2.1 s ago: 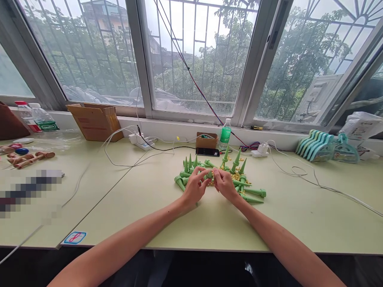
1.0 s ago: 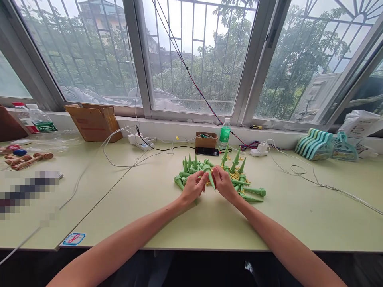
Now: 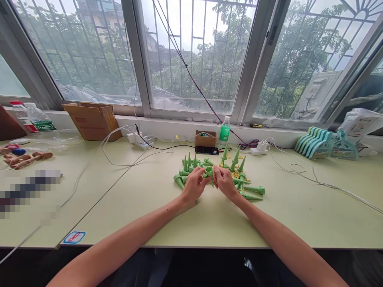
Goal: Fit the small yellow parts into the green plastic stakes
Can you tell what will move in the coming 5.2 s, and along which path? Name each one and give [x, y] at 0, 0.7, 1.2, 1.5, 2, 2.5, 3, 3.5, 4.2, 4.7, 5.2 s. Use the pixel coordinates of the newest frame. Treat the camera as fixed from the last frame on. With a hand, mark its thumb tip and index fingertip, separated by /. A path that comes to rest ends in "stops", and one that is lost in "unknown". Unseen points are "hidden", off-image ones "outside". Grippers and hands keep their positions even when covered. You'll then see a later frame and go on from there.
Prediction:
left hand: [211, 177]/[211, 177] [203, 167]/[206, 179] [202, 166]/[208, 179] [204, 170]/[207, 180] [211, 179]/[209, 179] [210, 179]/[209, 178] [208, 177]/[212, 171] [204, 170]/[204, 179] [209, 174]/[206, 177] [211, 178]/[208, 176] [209, 175]/[205, 170]

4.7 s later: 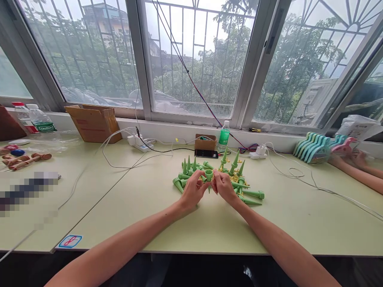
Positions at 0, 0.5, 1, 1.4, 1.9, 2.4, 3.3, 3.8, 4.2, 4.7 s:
green plastic stake: [209, 178] [207, 173] [204, 178] [207, 178] [208, 172] [210, 175] [208, 179] [208, 182] [207, 182] [210, 186]
left hand: [210, 182]/[208, 179] [208, 178]/[205, 174] [201, 170]/[206, 184] [204, 173]/[205, 183] [210, 180]/[210, 176] [210, 181]/[212, 174] [202, 171]/[204, 182] [206, 173]/[207, 184] [206, 174]/[206, 183] [211, 181]/[206, 181]
right hand: [215, 169]/[216, 189] [214, 171]/[213, 184] [210, 174]/[211, 185] [212, 173]/[214, 182] [212, 170]/[214, 182] [213, 170]/[217, 186] [214, 171]/[214, 182] [213, 172]/[214, 183] [212, 173]/[214, 184] [213, 170]/[215, 186]

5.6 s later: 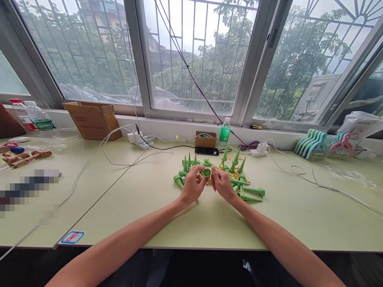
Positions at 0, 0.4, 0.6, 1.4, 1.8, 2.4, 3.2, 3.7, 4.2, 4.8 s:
left hand: [209, 176]/[207, 172] [210, 175]/[206, 173] [206, 170]/[204, 173] [208, 171]/[209, 176] [209, 175]/[211, 169] [210, 176]/[214, 169] [209, 174]/[212, 172] [209, 174]/[211, 173] [210, 173]/[211, 174] [208, 172]/[208, 181]

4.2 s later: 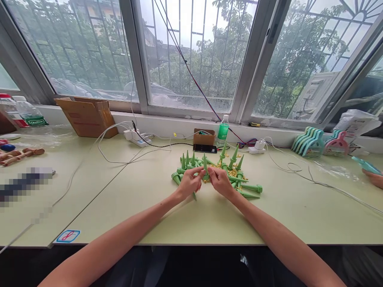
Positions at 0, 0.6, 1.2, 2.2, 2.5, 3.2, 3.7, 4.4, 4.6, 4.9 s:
left hand: [208, 171]/[209, 171] [205, 170]/[206, 178] [206, 171]/[204, 180] [206, 169]/[206, 180] [206, 170]/[206, 181] [206, 170]/[208, 179] [205, 168]/[211, 176] [205, 172]/[211, 177] [205, 171]/[210, 178] [206, 171]/[212, 175]
right hand: [209, 168]/[213, 180] [206, 172]/[213, 180] [204, 175]/[210, 182] [201, 176]/[208, 184] stops

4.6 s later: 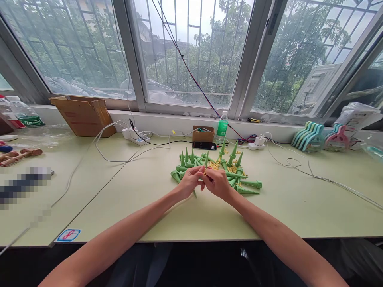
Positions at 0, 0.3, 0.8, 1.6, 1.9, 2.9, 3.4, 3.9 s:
green plastic stake: [206, 163] [205, 163] [204, 161] [200, 161] [200, 162] [202, 172] [198, 169] [196, 171]
small yellow valve part: [205, 174] [205, 174] [205, 169] [204, 166] [205, 167] hidden hidden hidden
left hand: [204, 168]/[209, 175] [204, 168]/[211, 172] [203, 163]/[207, 170] [205, 164]/[202, 168] [207, 168]/[202, 169] [210, 175]/[206, 167] [211, 179]/[205, 181] [215, 188]/[209, 193]
right hand: [201, 174]/[208, 184] [201, 174]/[208, 184] [203, 170]/[211, 178] [209, 164]/[213, 174] [211, 162]/[216, 173] [213, 161]/[215, 165] [212, 166]/[213, 169] [213, 167]/[214, 169]

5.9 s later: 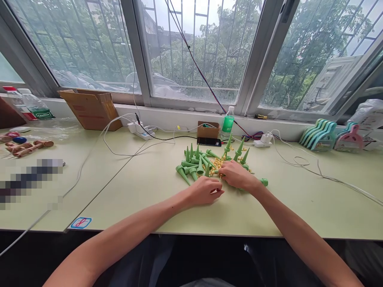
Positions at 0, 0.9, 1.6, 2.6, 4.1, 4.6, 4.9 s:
green plastic stake: [207, 172] [207, 171] [206, 169] [203, 168] [204, 165] [200, 160] [200, 160]
left hand: [223, 192]/[215, 195] [223, 191]/[215, 195] [211, 169]/[208, 166] [211, 168]/[209, 168] [210, 170]/[209, 169] [208, 163]/[205, 161] [209, 163]/[206, 161]
right hand: [225, 175]/[225, 180] [219, 175]/[220, 182] [219, 166]/[216, 167] [214, 166]/[211, 166] [216, 162]/[213, 165] stops

